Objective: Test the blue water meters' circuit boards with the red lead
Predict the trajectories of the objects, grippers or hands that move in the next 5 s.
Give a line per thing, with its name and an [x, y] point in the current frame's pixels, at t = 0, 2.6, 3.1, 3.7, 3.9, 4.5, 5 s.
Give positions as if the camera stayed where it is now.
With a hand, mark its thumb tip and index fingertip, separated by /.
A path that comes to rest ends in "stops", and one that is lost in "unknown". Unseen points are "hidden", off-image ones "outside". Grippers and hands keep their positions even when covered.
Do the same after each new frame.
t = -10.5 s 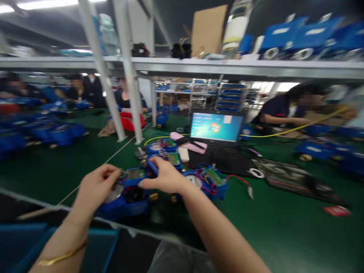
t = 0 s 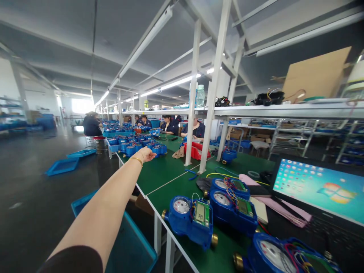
blue water meter with open circuit board: [191, 220] [190, 208] [191, 206] [196, 208] [193, 209] stops
blue water meter with open circuit board: [287, 259] [311, 265] outside outside outside outside [316, 272]
left hand: [166, 147]/[166, 149] [192, 211]/[196, 182] [194, 215]/[197, 183] [213, 227]/[212, 187] outside/[253, 210] outside/[303, 255] outside

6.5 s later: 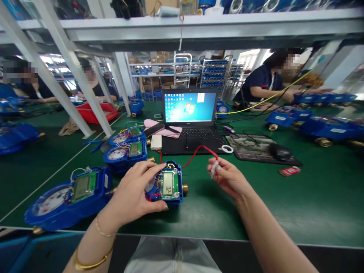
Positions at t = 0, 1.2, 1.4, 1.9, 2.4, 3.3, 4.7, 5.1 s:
red test lead with white connector: [202, 148] [154, 170] [153, 169] [155, 165] [156, 164] [158, 156] stops
left hand: [163, 203]/[164, 167] [170, 212]/[165, 172] [170, 210]/[165, 172] [169, 207]/[164, 169] [169, 204]/[165, 169] stops
right hand: [214, 167]/[209, 161] [168, 195]/[166, 195] [167, 194]/[164, 194] [167, 191]/[163, 190] stops

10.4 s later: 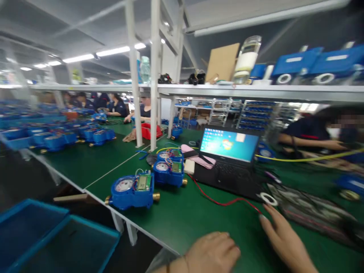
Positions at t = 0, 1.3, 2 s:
blue water meter with open circuit board: [133, 192] [158, 209] [191, 219]
left hand: outside/[243, 259] [151, 214]/[153, 188] [197, 233]/[195, 213]

